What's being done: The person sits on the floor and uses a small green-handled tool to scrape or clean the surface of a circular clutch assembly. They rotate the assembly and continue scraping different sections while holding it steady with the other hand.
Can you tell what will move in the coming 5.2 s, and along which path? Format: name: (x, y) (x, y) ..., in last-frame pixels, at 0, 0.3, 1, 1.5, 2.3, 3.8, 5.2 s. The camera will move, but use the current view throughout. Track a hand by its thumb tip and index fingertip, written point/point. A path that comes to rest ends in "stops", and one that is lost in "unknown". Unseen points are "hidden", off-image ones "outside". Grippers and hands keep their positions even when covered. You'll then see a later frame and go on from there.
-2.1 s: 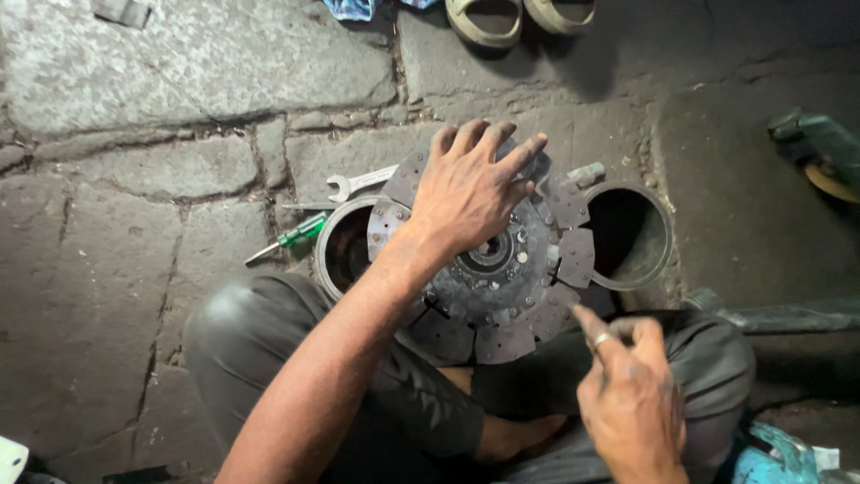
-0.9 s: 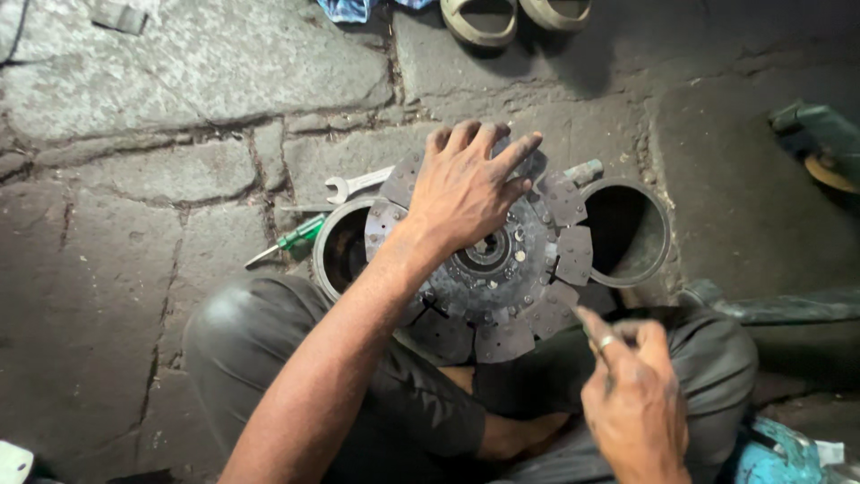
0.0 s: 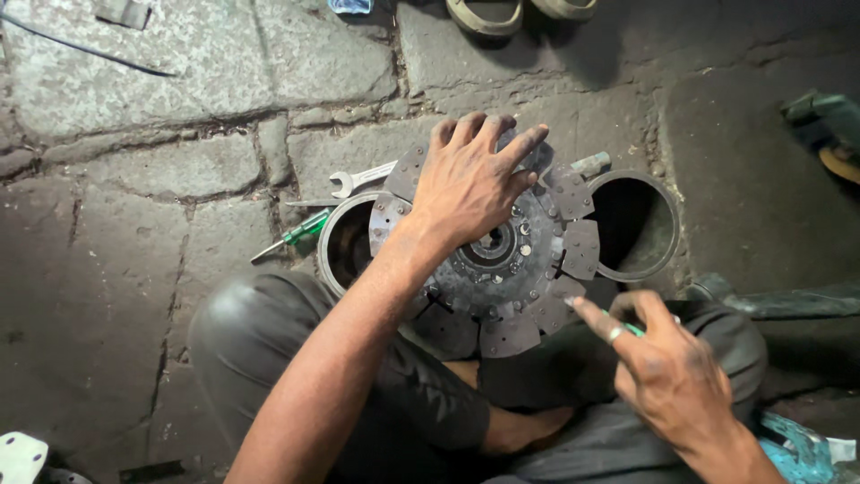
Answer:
small green-handled scraper: (632, 329) (611, 325) (603, 330) (594, 329) (593, 335) (589, 335) (587, 330)
right hand: (626, 359)/(575, 299) (628, 368)/(571, 300) (611, 373)/(569, 316) (603, 375)/(563, 317) (601, 384)/(557, 319) (601, 382)/(553, 321) (599, 372)/(549, 309)

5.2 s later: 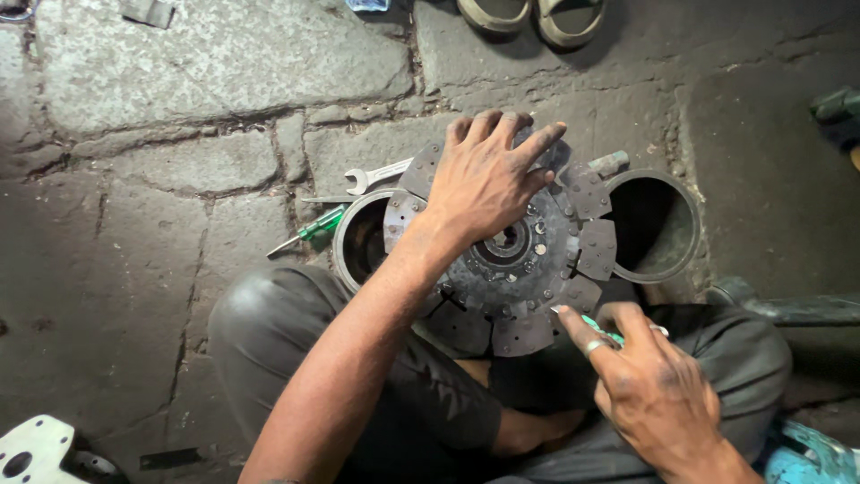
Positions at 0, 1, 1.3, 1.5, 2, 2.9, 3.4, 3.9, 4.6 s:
small green-handled scraper: (597, 327) (577, 348) (576, 342) (578, 343) (571, 347) (558, 339) (558, 332) (566, 338) (575, 349)
right hand: (609, 370)/(557, 305) (558, 368)/(537, 307) (557, 375)/(540, 310) (565, 370)/(541, 311) (560, 375)/(529, 317) (553, 373)/(523, 314) (552, 373)/(521, 308) (558, 374)/(527, 316) (569, 382)/(539, 321)

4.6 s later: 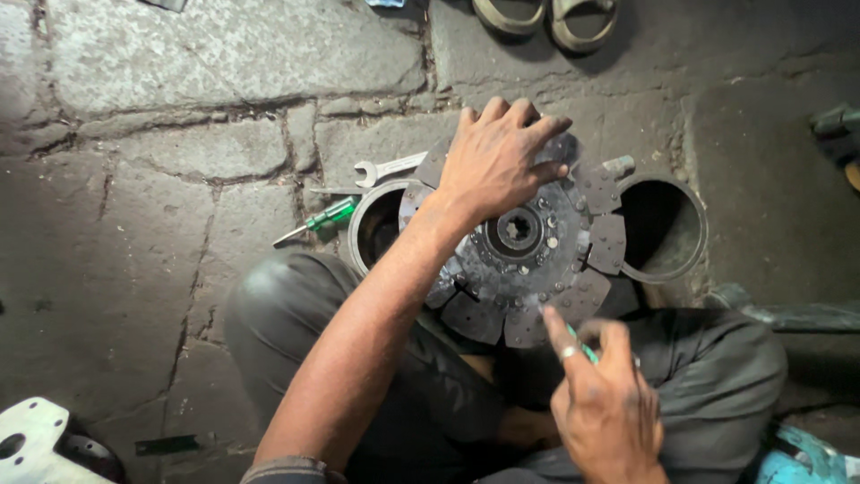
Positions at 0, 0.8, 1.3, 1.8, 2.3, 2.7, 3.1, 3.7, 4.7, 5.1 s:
small green-handled scraper: (582, 346) (592, 348) (605, 367) (605, 367) (596, 367) (581, 346) (580, 366) (561, 354) (551, 356) (553, 362)
right hand: (575, 378)/(547, 316) (587, 386)/(554, 325) (597, 381)/(556, 320) (600, 378)/(559, 321) (597, 389)/(551, 324) (580, 389)/(542, 330) (577, 398)/(535, 331) (557, 394)/(520, 331) (552, 394)/(515, 329) (554, 402)/(513, 333)

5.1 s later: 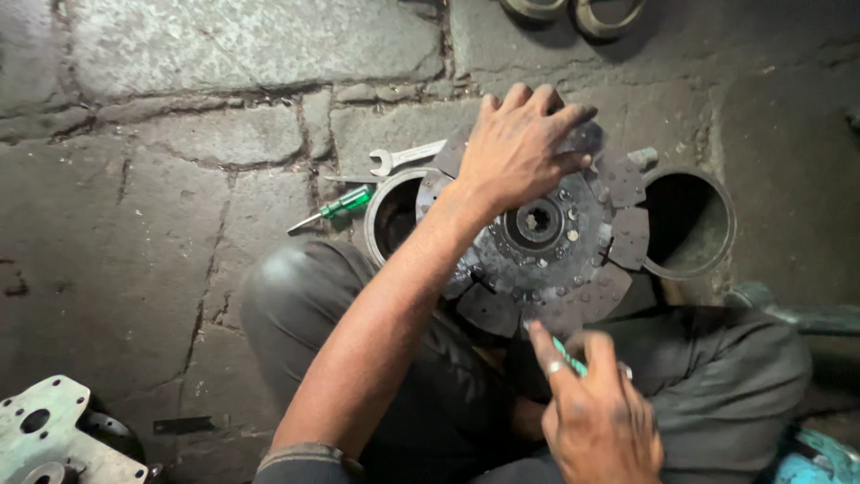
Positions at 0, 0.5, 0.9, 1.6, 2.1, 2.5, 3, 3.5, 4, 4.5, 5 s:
round metal clutch disc: (533, 222) (534, 214) (536, 223) (529, 213) (527, 213) (538, 204) stops
small green-handled scraper: (570, 358) (585, 338) (592, 370) (660, 383) (660, 353) (660, 321) (663, 315) (655, 300) (648, 309) (646, 323) (637, 331)
left hand: (587, 165)/(587, 108) (587, 163)/(591, 107) (588, 169)/(592, 110) (490, 111)/(484, 130) (489, 124)/(448, 130) (502, 113)/(453, 131) stops
right hand: (570, 397)/(530, 326) (576, 385)/(546, 313) (584, 386)/(548, 318) (671, 396)/(662, 361) (648, 341)/(629, 293) (639, 338)/(624, 278) (638, 340)/(621, 282) (641, 337)/(616, 278) (645, 350)/(610, 285) (636, 358)/(607, 294) (624, 354)/(599, 286)

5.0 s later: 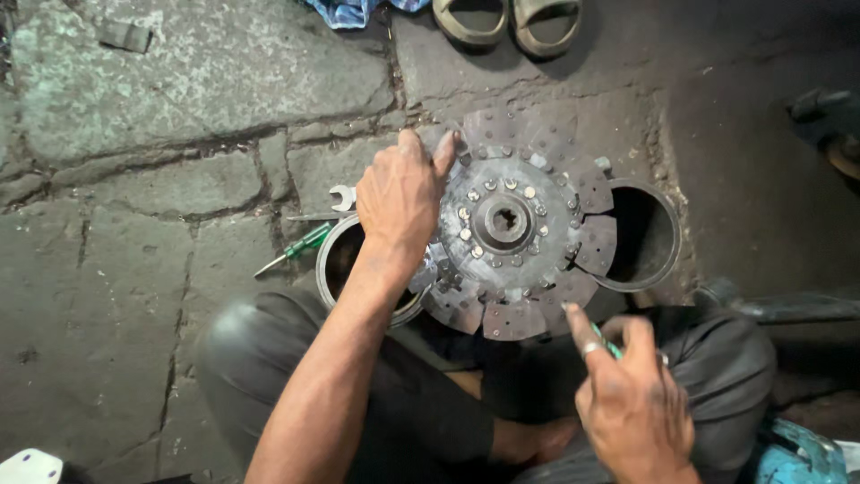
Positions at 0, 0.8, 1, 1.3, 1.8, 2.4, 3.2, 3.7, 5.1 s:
round metal clutch disc: (504, 222) (504, 219) (504, 220) (504, 218) (507, 214) (510, 221) (504, 239) (502, 249) (524, 226)
small green-handled scraper: (606, 342) (605, 331) hidden hidden hidden hidden hidden hidden (587, 272)
left hand: (454, 135)/(414, 159) (454, 137)/(414, 161) (454, 136)/(414, 160) (455, 135)/(415, 160) (455, 134)/(414, 158) (435, 141)/(416, 141) (454, 179)/(443, 174) (451, 165)/(440, 153) (437, 158)/(431, 152)
right hand: (597, 365)/(565, 299) (589, 350)/(562, 294) (588, 346)/(563, 289) (582, 337)/(561, 280) (582, 330)/(561, 275) (581, 351)/(550, 299) unknown

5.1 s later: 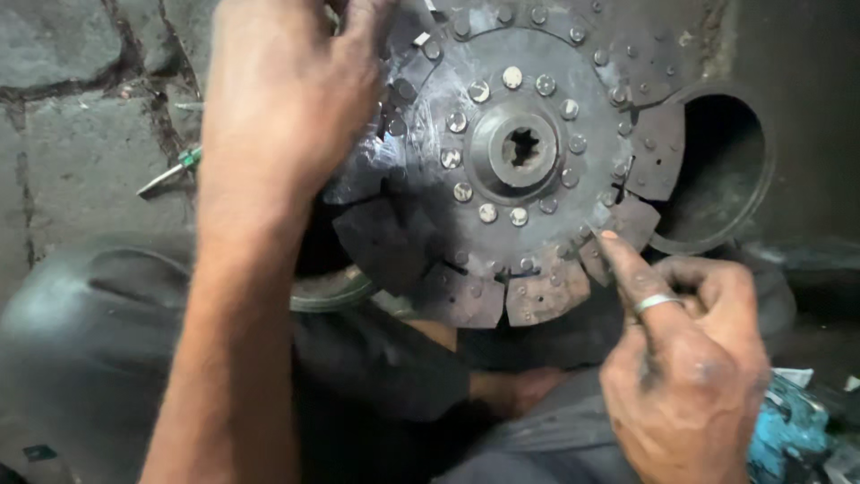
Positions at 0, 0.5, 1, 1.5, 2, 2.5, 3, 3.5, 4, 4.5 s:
small green-handled scraper: (593, 230) hidden hidden hidden hidden hidden (606, 318) (603, 316) (623, 299) hidden
left hand: outside outside outside/(359, 1) outside/(347, 7) outside/(349, 13) outside outside outside outside outside
right hand: (637, 320)/(615, 248) (642, 317)/(620, 222) (630, 314)/(611, 228) (623, 307)/(606, 222) (613, 311)/(596, 217) (614, 331)/(585, 257) (593, 344)/(543, 264) (594, 347)/(542, 264) (618, 331)/(551, 253) (609, 287)/(545, 220)

